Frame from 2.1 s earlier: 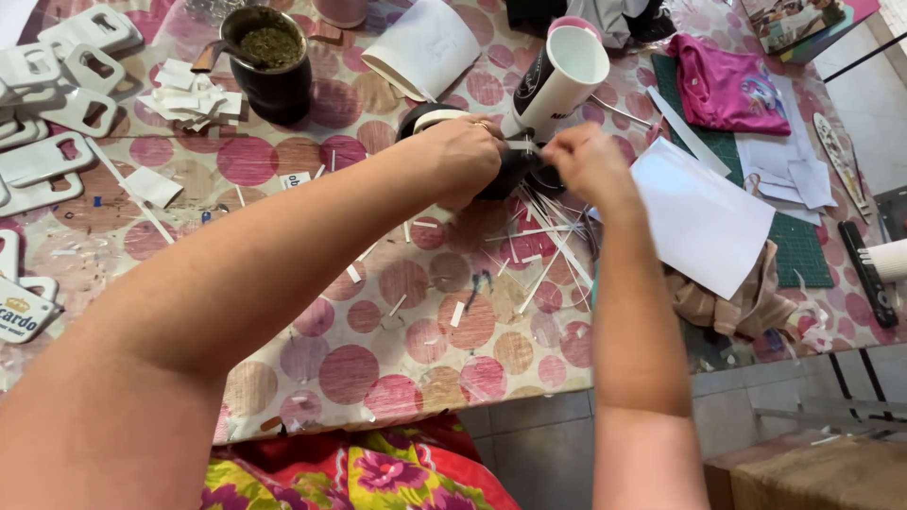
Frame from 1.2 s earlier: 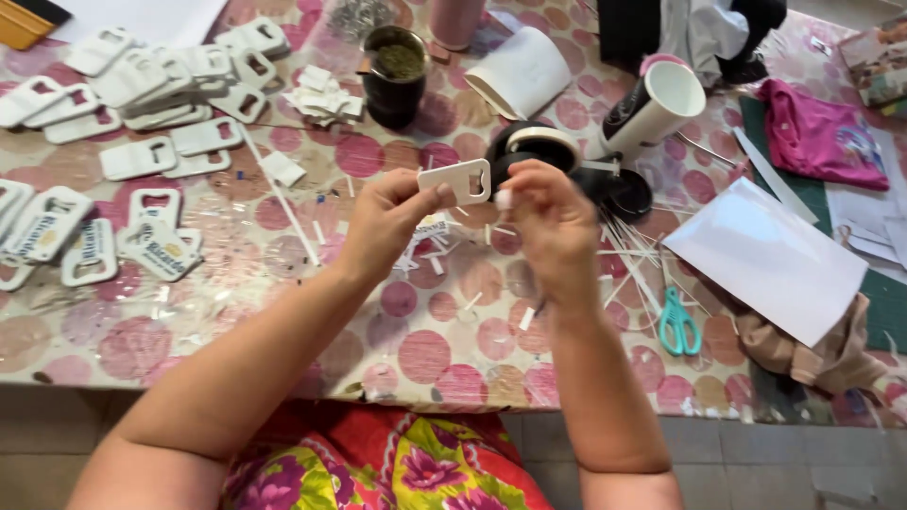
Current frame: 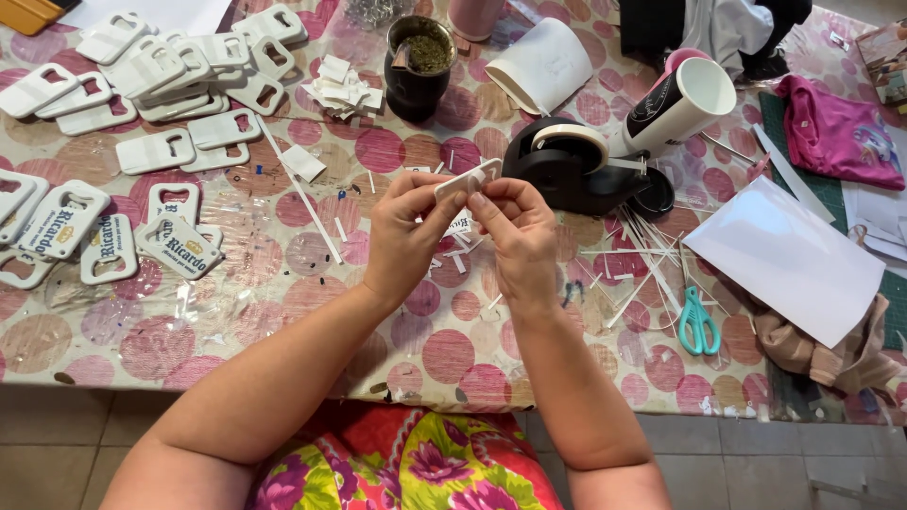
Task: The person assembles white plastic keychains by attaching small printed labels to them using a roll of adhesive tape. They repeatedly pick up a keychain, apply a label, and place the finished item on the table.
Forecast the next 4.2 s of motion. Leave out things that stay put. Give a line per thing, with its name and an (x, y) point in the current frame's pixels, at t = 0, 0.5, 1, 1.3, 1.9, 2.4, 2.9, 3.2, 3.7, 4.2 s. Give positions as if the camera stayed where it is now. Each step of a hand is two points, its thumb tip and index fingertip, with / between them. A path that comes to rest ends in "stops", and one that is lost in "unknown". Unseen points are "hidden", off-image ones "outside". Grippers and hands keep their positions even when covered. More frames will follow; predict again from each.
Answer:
white bottle-opener keychain: (468, 180) (471, 184) (460, 179) (461, 190) (462, 202) (466, 204) (138, 49) (57, 81) (50, 86) (50, 86)
white bottle-opener keychain: (180, 246) (180, 246) (180, 246) (180, 246) (180, 246) (180, 246) (180, 246) (180, 246) (188, 243) (254, 233)
left hand: (461, 192)/(463, 190) (465, 197)/(468, 189) (452, 188)/(454, 194) (453, 197)/(442, 219) (467, 213)/(468, 208) (473, 214)/(466, 191) (122, 62)/(114, 55) (42, 82)/(9, 82) (212, 271)/(182, 211) (279, 271)/(258, 198)
right hand: (475, 195)/(487, 188) (475, 197)/(489, 190) (470, 201)/(505, 200) (460, 216)/(463, 211) (466, 221)/(470, 186) (483, 198)/(483, 198) (497, 212)/(495, 187) (489, 214)/(486, 188) (485, 216)/(488, 188) (461, 228)/(459, 200)

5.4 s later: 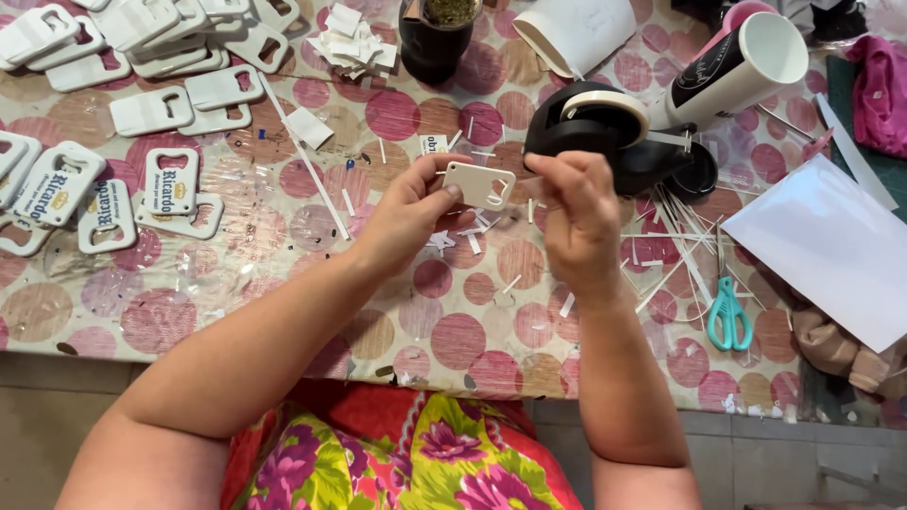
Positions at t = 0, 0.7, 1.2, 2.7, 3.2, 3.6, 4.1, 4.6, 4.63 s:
small printed paper label: (530, 159) (488, 198) stops
left hand: (453, 192)/(465, 162) (471, 208)/(483, 175) (463, 203)/(477, 172) (461, 195)/(470, 167) (462, 198)/(470, 170) (465, 201)/(473, 173) (442, 164)/(475, 178) (461, 199)/(471, 182) (460, 199)/(471, 182)
right hand: (545, 181)/(531, 164) (488, 192)/(503, 183) (497, 197)/(528, 167) (518, 187)/(531, 165) (500, 201)/(530, 169) stops

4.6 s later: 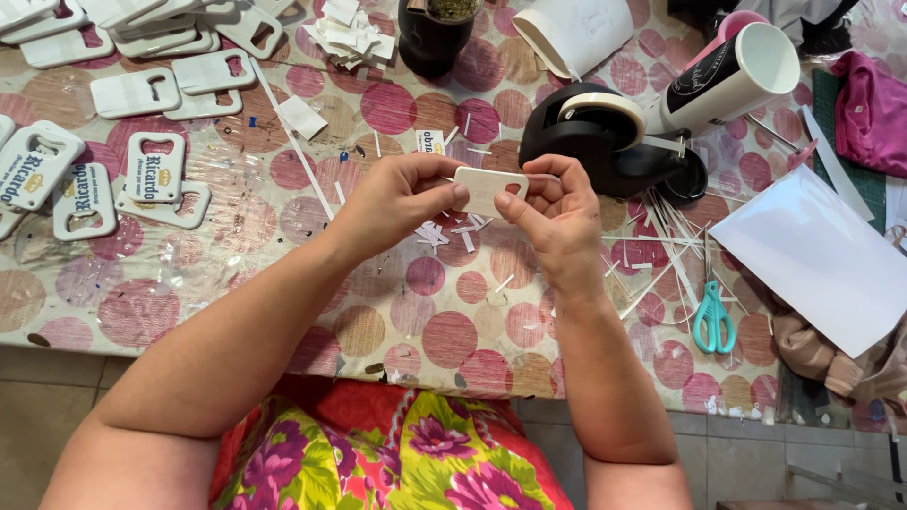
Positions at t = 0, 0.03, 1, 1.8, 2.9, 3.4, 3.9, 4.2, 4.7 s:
white bottle-opener keychain: (490, 191) (490, 191) (489, 192) (524, 206) hidden hidden (584, 172) (543, 171) (539, 177)
small printed paper label: (483, 191) (483, 191) (484, 192) (518, 205) hidden hidden (572, 173) (530, 175) (527, 181)
small piece of adhesive tape: hidden hidden hidden hidden (665, 147) (679, 160) (637, 182) (524, 164) (529, 170)
left hand: (462, 193)/(472, 177) (461, 193)/(472, 177) (460, 190)/(471, 175) (503, 206)/(503, 205) (646, 169)/(621, 174) (612, 174)/(612, 164) (556, 169)/(556, 170) (523, 179)/(522, 183) (523, 187)/(528, 185)
right hand: (500, 196)/(530, 168) (500, 196)/(530, 168) (506, 192)/(530, 166) (533, 205)/(569, 151) (685, 161)/(682, 159) (691, 162)/(694, 163) (637, 175)/(648, 169) (530, 177)/(525, 177) (531, 179)/(525, 181)

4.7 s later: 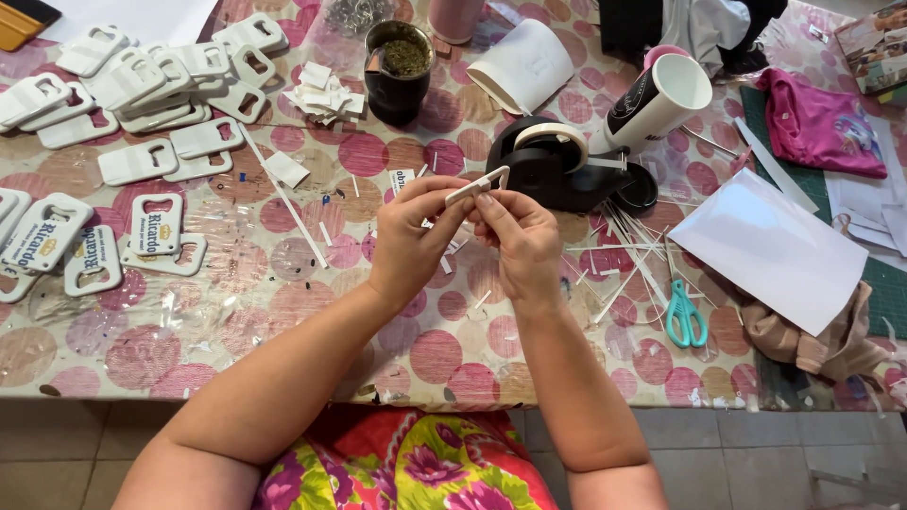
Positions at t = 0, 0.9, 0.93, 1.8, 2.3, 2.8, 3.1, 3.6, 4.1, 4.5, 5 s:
white bottle-opener keychain: (476, 187) (463, 194) (461, 197) (461, 212) (182, 100) (41, 106) (18, 94) stops
white bottle-opener keychain: (156, 224) (156, 224) (156, 224) (156, 224) (156, 224) (156, 224) (163, 227) (206, 168) (355, 175) (441, 193) (427, 197)
small printed paper label: (466, 191) (453, 195) (450, 198) (457, 212) (173, 102) (28, 109) (6, 96) (6, 96) (6, 96) (6, 96) hidden
small printed paper label: (402, 180) (402, 180) (402, 180) (402, 180) (402, 180) (402, 180) (402, 180) (407, 187) (434, 145) (454, 190) (465, 188)
left hand: (471, 200)/(475, 198) (457, 201)/(456, 212) (456, 201)/(453, 213) (462, 213)/(466, 215) (182, 112)/(199, 108) (76, 124)/(9, 91) (172, 260)/(180, 210) (184, 174)/(194, 168) (342, 189)/(346, 153) (426, 209)/(433, 162) (414, 212)/(422, 169)
right hand: (482, 195)/(478, 198) (465, 218)/(469, 213) (467, 221)/(468, 215) (472, 210)/(477, 206) (481, 218)/(480, 194) (473, 221)/(472, 201) (473, 217)/(471, 204) (407, 211)/(396, 175) (437, 157)/(434, 144) (476, 192)/(480, 182) (483, 195)/(483, 180)

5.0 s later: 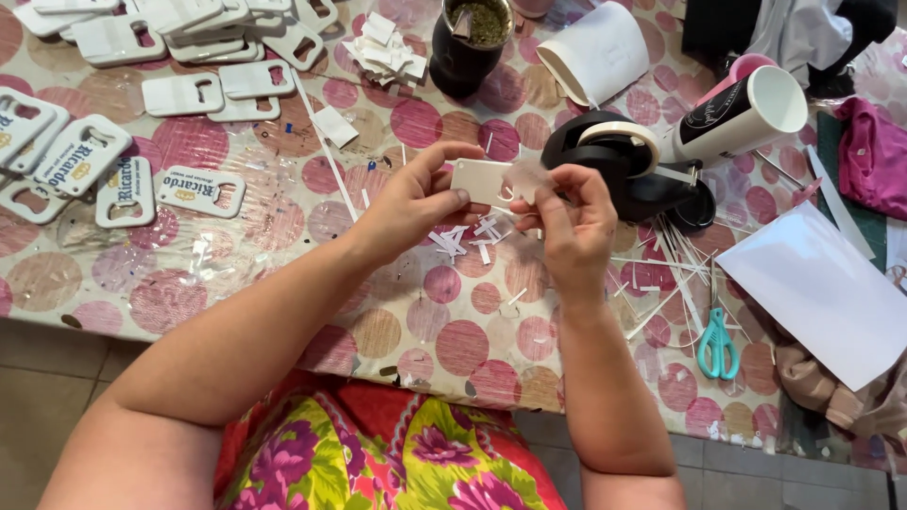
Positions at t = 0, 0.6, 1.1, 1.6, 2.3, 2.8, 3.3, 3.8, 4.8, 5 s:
white bottle-opener keychain: (485, 183) (487, 192) (485, 192) (486, 189) (487, 192) (487, 191) (488, 192) (493, 200) stops
small printed paper label: (527, 180) (546, 185) (528, 185) (494, 189) (483, 192) (480, 191) (481, 192) (486, 198) stops
left hand: (465, 195)/(481, 151) (465, 203)/(482, 161) (468, 202)/(486, 162) (478, 212)/(490, 158) (473, 197)/(484, 161) (474, 197)/(484, 161) (474, 197)/(482, 163) (473, 195)/(486, 167) (474, 197)/(492, 173) (456, 184)/(487, 172)
right hand: (545, 190)/(547, 173) (533, 194)/(556, 165) (533, 191)/(553, 168) (509, 194)/(519, 193) (522, 185)/(546, 173) (495, 203)/(529, 177) (495, 202)/(529, 179) (497, 198)/(532, 178) stops

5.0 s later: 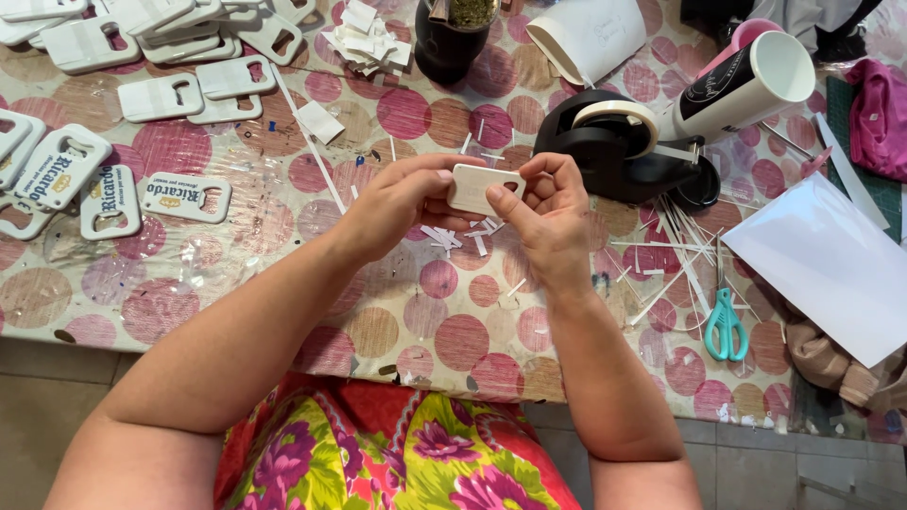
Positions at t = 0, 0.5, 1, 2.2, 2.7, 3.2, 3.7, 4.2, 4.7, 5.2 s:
white bottle-opener keychain: (486, 190) (488, 190) (483, 188) hidden (594, 204) (578, 207) (504, 161) (506, 160) (501, 162) (499, 175)
small printed paper label: (478, 190) (480, 190) (476, 187) hidden hidden (571, 202) (495, 163) (497, 165) (492, 164) (488, 176)
small piece of adhesive tape: hidden hidden hidden (680, 142) (682, 149) (727, 160) (509, 165) (511, 160) (506, 164) (504, 172)
left hand: (445, 176)/(477, 162) (462, 195)/(484, 162) (469, 193)/(480, 174) (620, 148)/(616, 145) (629, 182)/(625, 181) (561, 205)/(571, 196) (498, 174)/(497, 167) (498, 176)/(503, 181) (494, 175)/(495, 170) (490, 184)/(491, 177)
right hand: (494, 186)/(526, 169) (495, 186)/(528, 169) (491, 189)/(525, 171) (698, 149)/(698, 148) (683, 162)/(686, 166) (728, 181)/(743, 166) (514, 175)/(512, 174) (510, 173)/(509, 174) (499, 189)/(506, 209) (506, 209)/(502, 200)

